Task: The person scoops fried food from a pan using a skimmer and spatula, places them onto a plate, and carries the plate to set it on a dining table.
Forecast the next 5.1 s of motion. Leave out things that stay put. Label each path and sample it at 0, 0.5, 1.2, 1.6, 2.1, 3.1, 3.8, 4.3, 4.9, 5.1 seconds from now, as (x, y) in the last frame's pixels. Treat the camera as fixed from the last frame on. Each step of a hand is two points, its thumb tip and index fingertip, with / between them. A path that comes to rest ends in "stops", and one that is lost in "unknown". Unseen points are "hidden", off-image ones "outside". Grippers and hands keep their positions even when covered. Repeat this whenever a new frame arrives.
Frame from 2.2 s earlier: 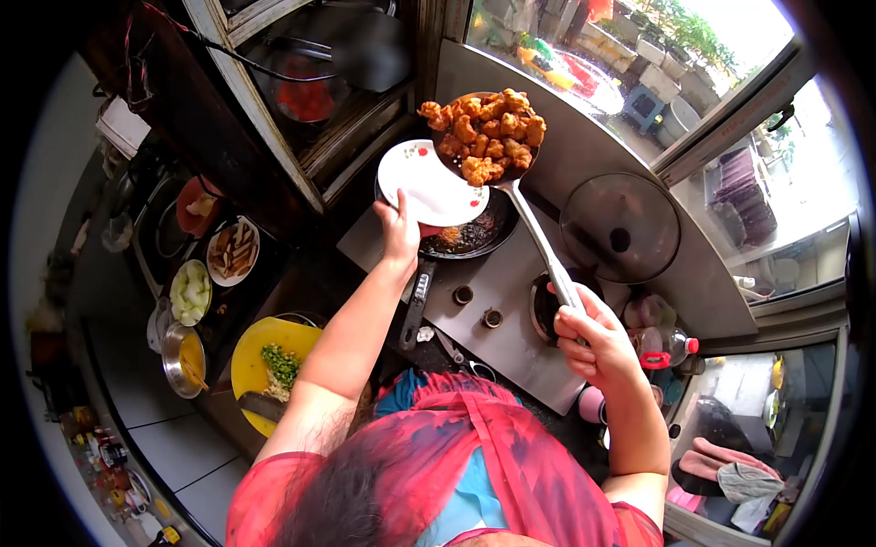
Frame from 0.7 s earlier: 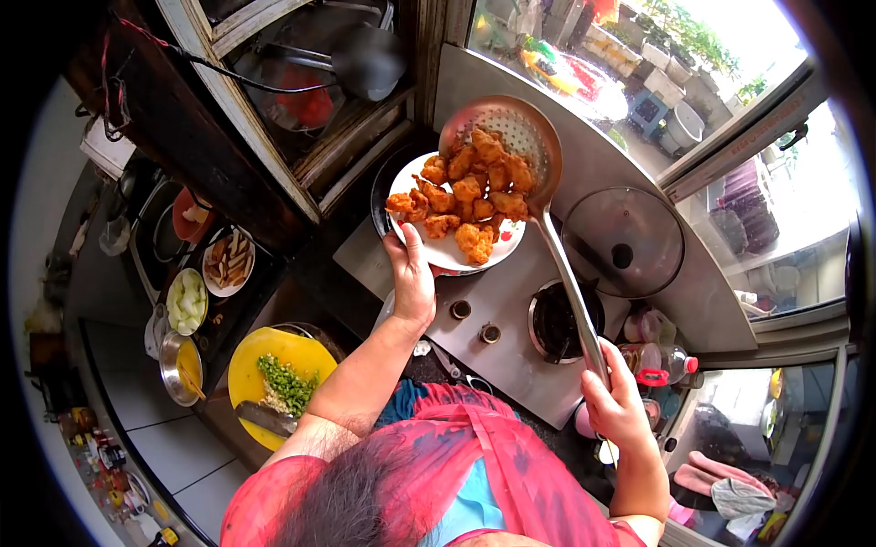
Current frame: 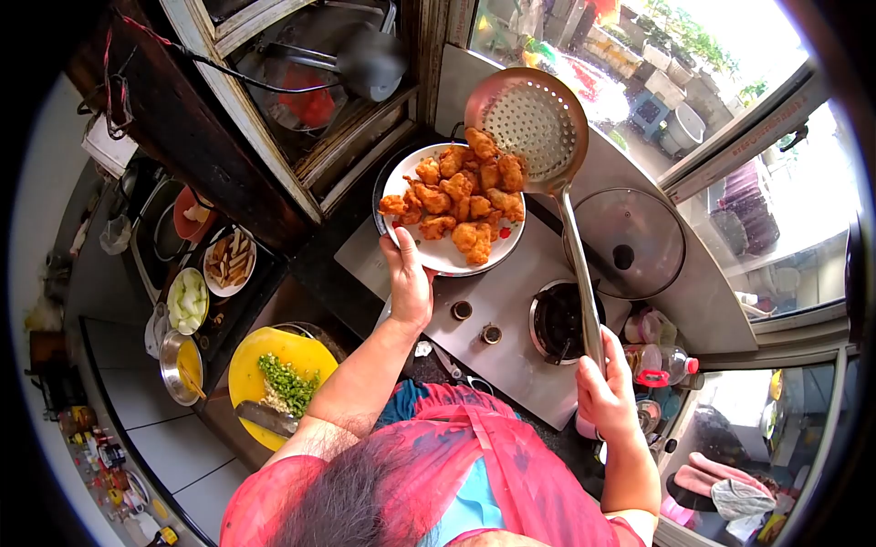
metal skimmer: (561, 194) (550, 199) (541, 195) (541, 191) (541, 208) (526, 199) (533, 217) (514, 256) (467, 247) (476, 231)
white plate with red flower pattern: (453, 209) (449, 214) (451, 213) (446, 226) (482, 317) (520, 391) stops
metal spatula: (385, 312) (385, 312) (385, 312) (385, 312) (385, 312) (385, 312) (385, 312) (397, 278) (365, 270) (366, 274)
batch of golden fried pieces: (458, 196) (451, 203) (447, 206) (445, 220) (485, 313) (523, 391) stops
left hand: (395, 231)/(407, 222) (394, 232)/(406, 223) (397, 230)/(406, 221) (386, 242)/(398, 227) (416, 324)/(429, 304) (495, 378)/(496, 374) (452, 374)/(465, 357) (380, 317)/(374, 332) (351, 322)/(347, 340) (350, 329)/(347, 347)
right hand: (583, 363)/(588, 328) (596, 342)/(588, 317) (584, 364)/(593, 328) (591, 359)/(583, 326) (584, 300)/(586, 294) (554, 276)/(563, 257) (574, 281)/(577, 274) (569, 286)/(583, 287) (516, 282)/(511, 289) (522, 277)/(527, 281)

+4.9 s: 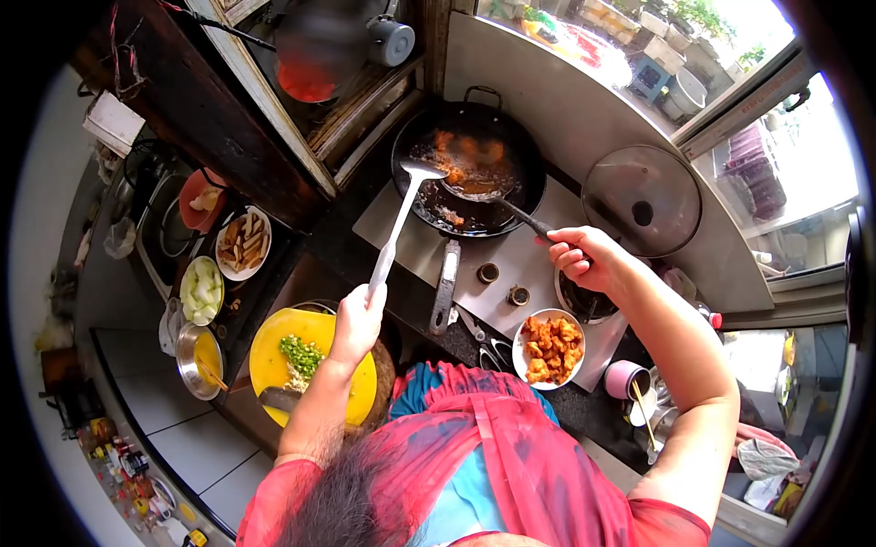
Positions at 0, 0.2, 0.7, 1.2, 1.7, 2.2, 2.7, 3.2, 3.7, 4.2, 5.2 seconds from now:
metal skimmer: (500, 201) (506, 186) (473, 194) (510, 199) (477, 214) (498, 186) (529, 179) (531, 194) (557, 217) (569, 208) (563, 139)
white plate with red flower pattern: (549, 349) (549, 349) (549, 349) (549, 349) (549, 349) (549, 349) (549, 349) (549, 349) (549, 349) (551, 350) (468, 222)
metal spatula: (397, 230) (399, 233) (390, 243) (392, 245) (390, 238) (402, 249) (416, 240) (417, 239) (456, 171) stops
batch of golden fried pieces: (552, 349) (552, 349) (552, 349) (552, 349) (552, 349) (552, 349) (552, 349) (552, 349) (552, 349) (554, 350) (470, 216)
smaller batch of golden fried pieces: (465, 153) (469, 148) (436, 154) (458, 164) (433, 171) (465, 146) (492, 131) (489, 141) (512, 151) (516, 143) (505, 86)
left hand: (383, 287)/(379, 307) (382, 294)/(380, 315) (375, 311)/(373, 330) (378, 315)/(378, 335) (375, 316)/(376, 338) (380, 330)/(378, 353) (399, 289)/(395, 307) (388, 277)/(382, 271) (513, 362)/(509, 345) (519, 364)/(520, 334) (435, 252)/(423, 228)
right hand: (551, 234)/(546, 241) (556, 230)/(560, 233) (537, 246)/(530, 243) (568, 258)/(569, 253) (539, 267)/(535, 267) (535, 248)/(533, 245) (572, 260)/(579, 261) (567, 272)/(576, 276) (579, 292)/(579, 290) (593, 287)/(590, 285) (649, 256)/(632, 243)

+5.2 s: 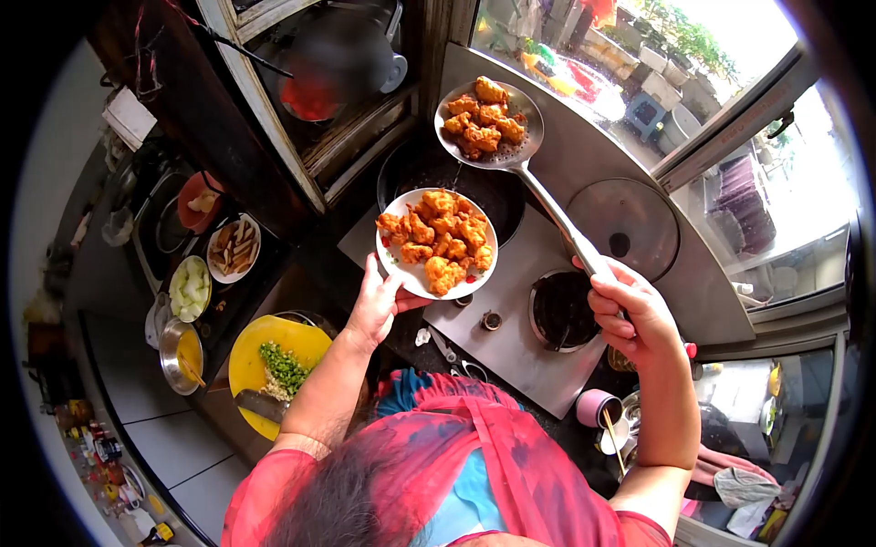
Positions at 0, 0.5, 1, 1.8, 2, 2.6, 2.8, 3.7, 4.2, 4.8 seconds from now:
metal skimmer: (521, 168) (527, 152) (529, 156) (533, 161) (531, 177) (541, 196) (546, 196) (555, 174) (555, 176) (551, 180)
smaller batch of golden fried pieces: (483, 118) (493, 105) (494, 107) (497, 111) (493, 125) (501, 140) (503, 134) (510, 110) (510, 112) (508, 119)
left hand: (405, 270)/(396, 247) (400, 269)/(394, 248) (401, 266)/(396, 242) (401, 267)/(395, 241) (396, 280)/(388, 254) (387, 292)/(380, 267) (388, 294)/(381, 266) (386, 282)/(378, 258) (386, 278)/(379, 257) (389, 276)/(382, 254)
right hand: (600, 278)/(586, 266) (599, 258)/(586, 247) unknown

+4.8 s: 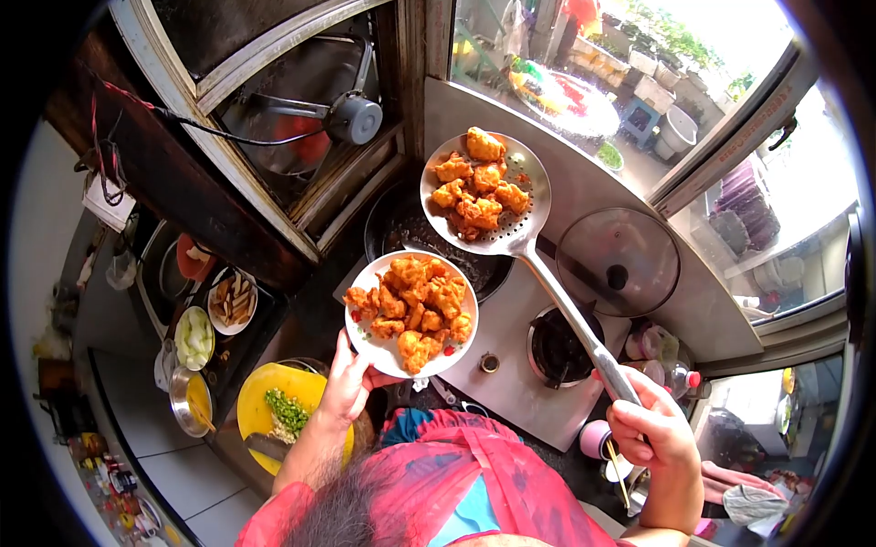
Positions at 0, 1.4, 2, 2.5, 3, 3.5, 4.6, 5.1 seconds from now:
metal skimmer: (527, 250) (527, 248) (525, 245) (530, 238) (524, 239) (539, 229) (529, 216) (481, 233)
white plate with red flower pattern: (411, 315) (451, 241) (453, 242) (452, 241) (449, 243) (452, 244) (428, 260) (389, 307)
batch of golden fried pieces: (412, 308) (437, 242) (445, 250) (446, 249) (443, 251) (447, 251) (425, 262) (387, 308)
smaller batch of golden fried pieces: (478, 185) (476, 201) (464, 222) (465, 219) (459, 218) (461, 218) (437, 228) (398, 273)
left hand: (373, 347)/(367, 321) (431, 263)/(421, 245) (432, 271)/(423, 249) (432, 272)/(421, 250) (429, 277)/(417, 253) (428, 280)/(419, 252) (400, 300)/(389, 265) (359, 355)/(349, 319)
right hand: (621, 406)/(603, 376) (594, 382)/(589, 354) (590, 376)/(585, 347) (586, 374)/(584, 345) (580, 378)/(577, 349) (579, 371)/(578, 341) (552, 339)/(550, 319) (511, 351)/(519, 318)

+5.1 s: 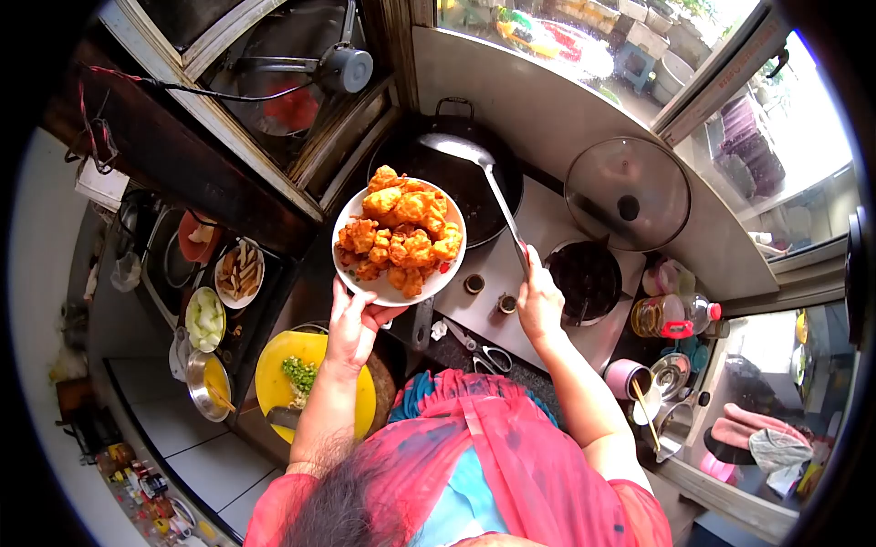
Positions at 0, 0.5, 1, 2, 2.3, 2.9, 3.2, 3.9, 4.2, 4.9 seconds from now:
metal skimmer: (486, 165) (463, 188) (463, 206) (463, 206) (463, 206) hidden hidden hidden hidden hidden
white plate with red flower pattern: (398, 242) (460, 280) (579, 366) (641, 494) (640, 530) outside outside outside outside outside
batch of golden fried pieces: (397, 243) (458, 283) (579, 366) (641, 494) (641, 528) outside outside outside outside outside
smaller batch of golden fried pieces: (405, 205) (475, 243) (603, 339) hidden hidden hidden hidden hidden hidden hidden
left hand: (372, 295)/(359, 260) (422, 328)/(414, 289) (541, 403)/(538, 357) (612, 472)/(629, 446) (628, 510)/(644, 495) outside outside outside outside outside
right hand: (529, 283)/(534, 247) (494, 303)/(505, 279) (657, 383)/(640, 357) (686, 519)/(682, 489) outside/(669, 524) outside outside outside outside outside

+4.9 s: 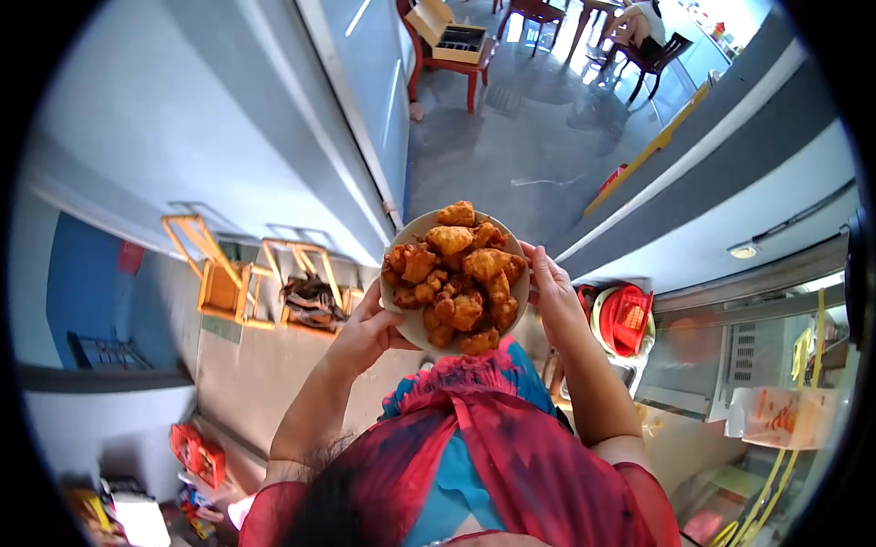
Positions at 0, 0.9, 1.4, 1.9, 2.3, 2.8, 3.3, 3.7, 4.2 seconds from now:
white plate with red flower pattern: (454, 282) outside outside outside outside outside outside outside outside
batch of golden fried pieces: (454, 280) outside outside outside outside outside outside outside outside
left hand: (399, 318)/(399, 268) outside outside outside outside outside outside outside outside
right hand: (540, 247)/(512, 244) outside/(587, 3) outside outside outside outside outside outside outside

